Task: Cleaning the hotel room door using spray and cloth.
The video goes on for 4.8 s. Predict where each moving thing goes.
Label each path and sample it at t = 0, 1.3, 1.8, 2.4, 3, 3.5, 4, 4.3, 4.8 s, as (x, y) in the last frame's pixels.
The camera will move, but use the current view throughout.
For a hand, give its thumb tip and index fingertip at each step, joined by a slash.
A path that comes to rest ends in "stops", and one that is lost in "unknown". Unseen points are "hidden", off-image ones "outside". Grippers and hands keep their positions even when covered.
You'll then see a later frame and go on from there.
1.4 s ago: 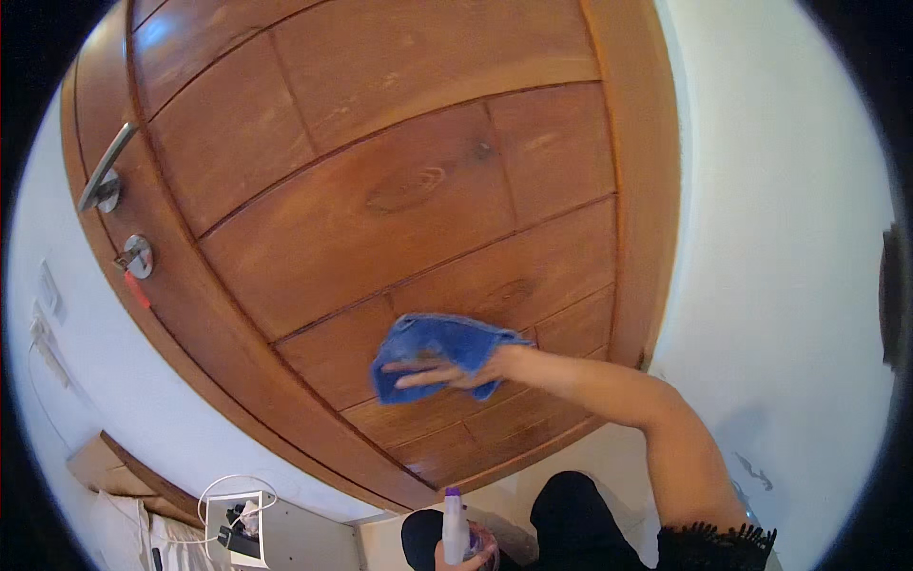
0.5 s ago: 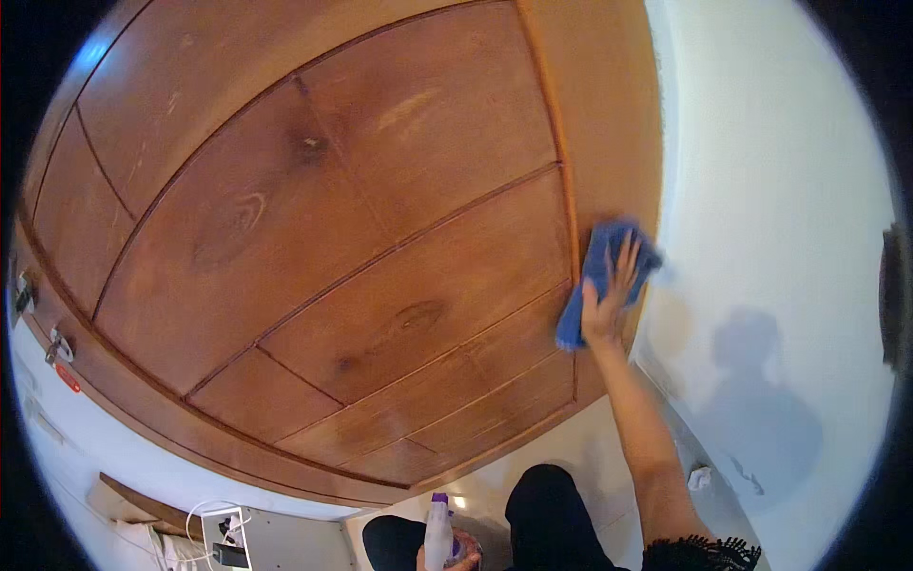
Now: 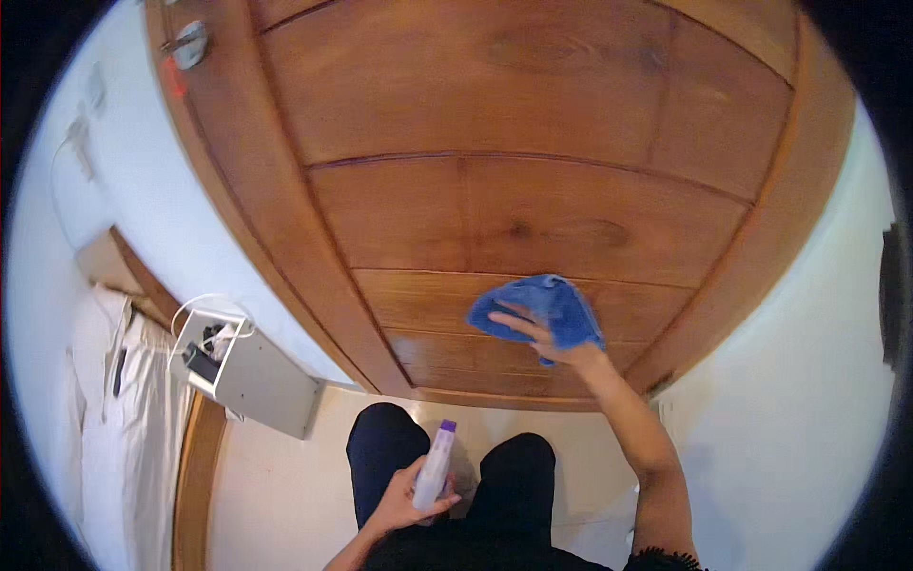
blue cloth: (539, 314) (318, 272) (372, 360) (372, 346) outside hidden outside (730, 2) outside
spray bottle with purple nozzle: (434, 471) (364, 456) (372, 462) (366, 454) (358, 407) (365, 382) (370, 386) (353, 397) (365, 411)
left hand: (455, 499)/(445, 472) (382, 476)/(369, 458) (389, 480)/(374, 463) (386, 472)/(371, 455) (378, 457)/(371, 439) (384, 437)/(381, 418) (397, 437)/(390, 422) (384, 438)/(380, 421) (387, 447)/(383, 424)
right hand: (526, 319)/(482, 306) (302, 286)/(284, 264) (350, 363)/(338, 353) (343, 333)/(319, 323) unknown

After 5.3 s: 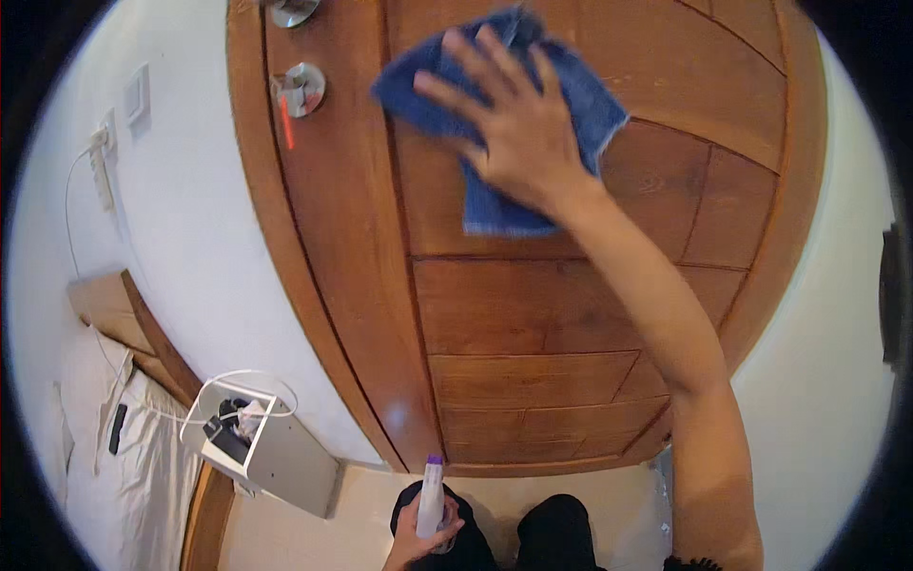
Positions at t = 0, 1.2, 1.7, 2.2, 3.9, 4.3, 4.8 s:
blue cloth: (499, 121) (617, 298) (693, 302) (624, 351) (491, 396) (389, 259) (438, 452)
spray bottle with purple nozzle: (431, 504) (439, 520) (462, 513) (479, 515) (444, 530) (428, 539) (394, 552)
left hand: (462, 526)/(448, 506) (468, 541)/(454, 520) (488, 535)/(475, 515) (504, 532)/(488, 512) (469, 551)/(456, 532) (461, 554)/(443, 537) (426, 562)/(408, 548)
right hand: (464, 146)/(434, 96) (586, 318)/(589, 281) (662, 307)/(693, 282) (592, 366)/(625, 337) (476, 394)/(442, 379) (364, 285)/(329, 258) (418, 442)/(396, 440)

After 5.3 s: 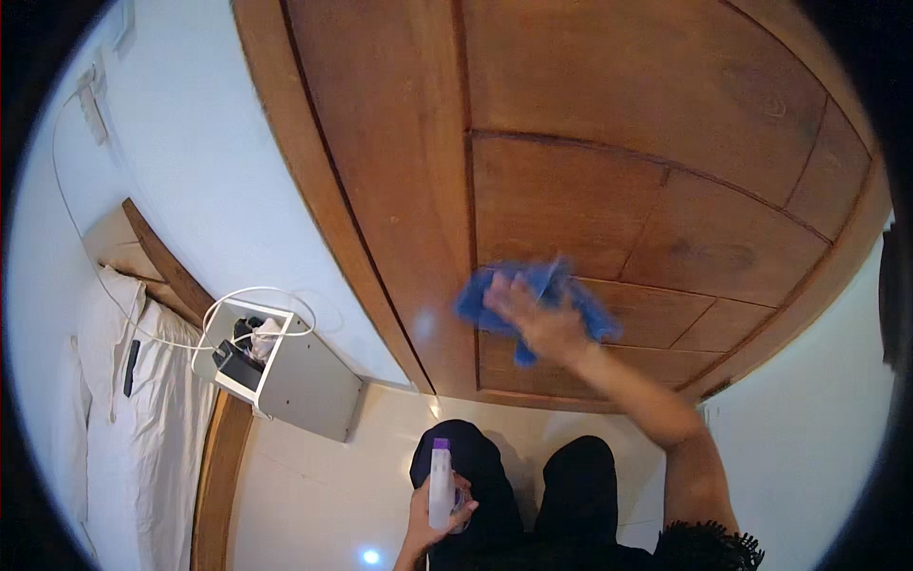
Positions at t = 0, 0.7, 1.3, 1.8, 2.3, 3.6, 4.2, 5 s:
blue cloth: (535, 305) (775, 18) hidden hidden hidden (709, 379) (709, 315) (669, 298)
spray bottle with purple nozzle: (442, 488) (473, 435) (499, 377) (508, 365) (497, 395) (519, 440) (486, 458) (462, 466)
left hand: (476, 505)/(458, 483) (503, 475)/(489, 460) (511, 443)/(500, 427) (519, 444)/(511, 429) (528, 446)/(520, 432) (539, 456)/(529, 438) (517, 476)/(506, 457) (494, 496)/(480, 476)

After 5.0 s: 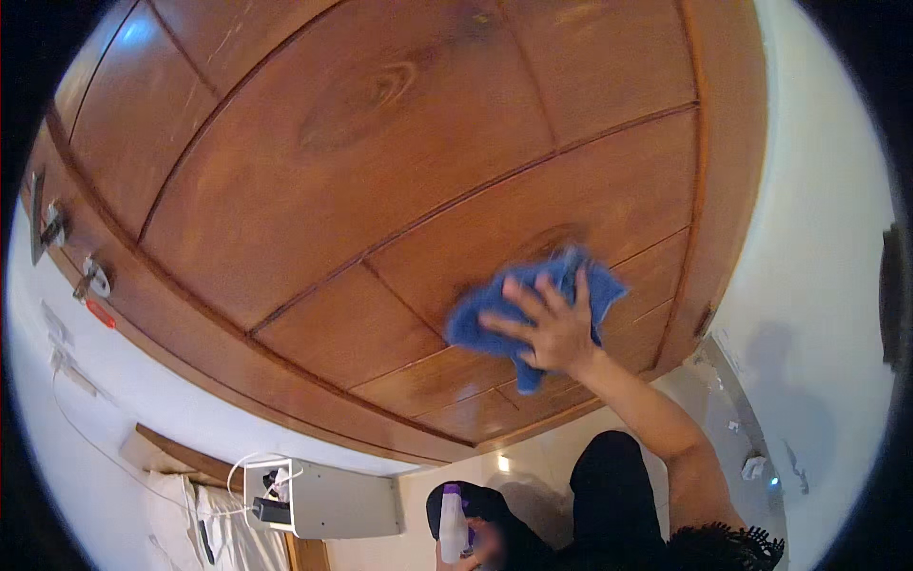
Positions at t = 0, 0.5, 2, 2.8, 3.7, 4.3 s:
blue cloth: (535, 311) (498, 394) (465, 447) (435, 69) (228, 87) (203, 160)
spray bottle with purple nozzle: (455, 527) (459, 541) (433, 570) (431, 525) (447, 463) (447, 465)
left hand: (492, 542)/(479, 528) (493, 554)/(478, 540) outside/(445, 562) (470, 544)/(457, 527) (483, 499)/(471, 479) (486, 499)/(473, 479)
right hand: (496, 339)/(471, 315) (487, 401)/(450, 409) (453, 450)/(433, 455) (375, 62)/outside (201, 135)/(152, 125) (176, 191)/(145, 176)

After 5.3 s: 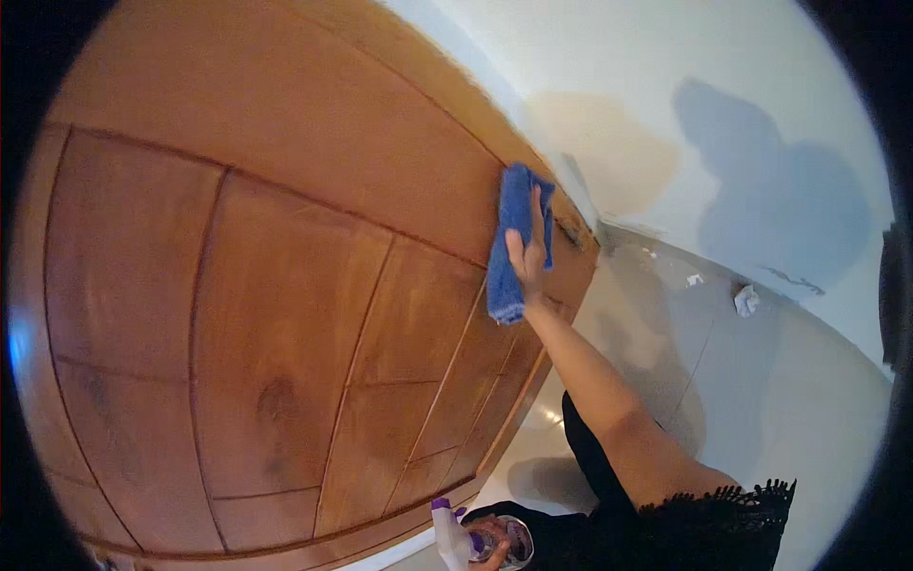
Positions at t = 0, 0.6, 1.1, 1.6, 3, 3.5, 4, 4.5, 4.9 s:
blue cloth: (518, 240) (466, 358) (364, 428) (286, 464) (281, 509) (363, 529) (292, 551) (226, 545) (368, 539)
spray bottle with purple nozzle: (459, 538) (463, 543) (480, 547) (482, 560) (501, 550) stops
left hand: (502, 543)/(482, 529) (505, 541)/(483, 527) (522, 555)/(501, 542) (514, 559)/(496, 550) (524, 552)/(502, 544) (526, 549)/(502, 545) (533, 553)/(503, 545) (530, 553)/(502, 546) (524, 546)/(497, 551)
right hand: (509, 231)/(534, 195) (449, 379)/(440, 342) (366, 446)/(318, 459) (309, 481)/(262, 496) (295, 507)/(262, 529) (360, 533)/(356, 543) (302, 552)/(286, 567) (247, 547)/(229, 566) (368, 544)/(357, 556)

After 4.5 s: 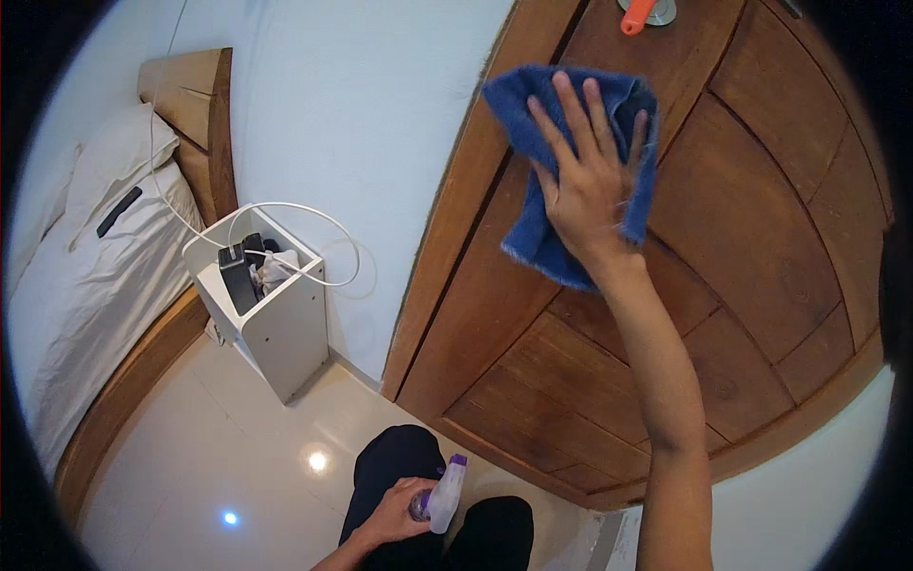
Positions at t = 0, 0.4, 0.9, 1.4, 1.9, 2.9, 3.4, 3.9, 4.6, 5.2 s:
blue cloth: (575, 168) (457, 333) (771, 253) (748, 113) (849, 253) (790, 35) (883, 237) (862, 244) hidden (734, 461)
spray bottle with purple nozzle: (442, 497) (437, 488) (422, 471) (439, 453) (523, 447) (524, 416) (474, 414) (478, 419) hidden hidden
left hand: (447, 523)/(438, 488) (441, 509)/(428, 482) (431, 501)/(420, 475) (440, 503)/(433, 478) (511, 506)/(511, 473) (499, 478)/(506, 436) (477, 476)/(485, 442) (491, 490)/(498, 462) unknown
right hand: (537, 183)/(524, 130) (444, 329)/(418, 302) (744, 225)/(776, 181) (723, 76)/(747, 39) (842, 217)/(865, 194) unknown

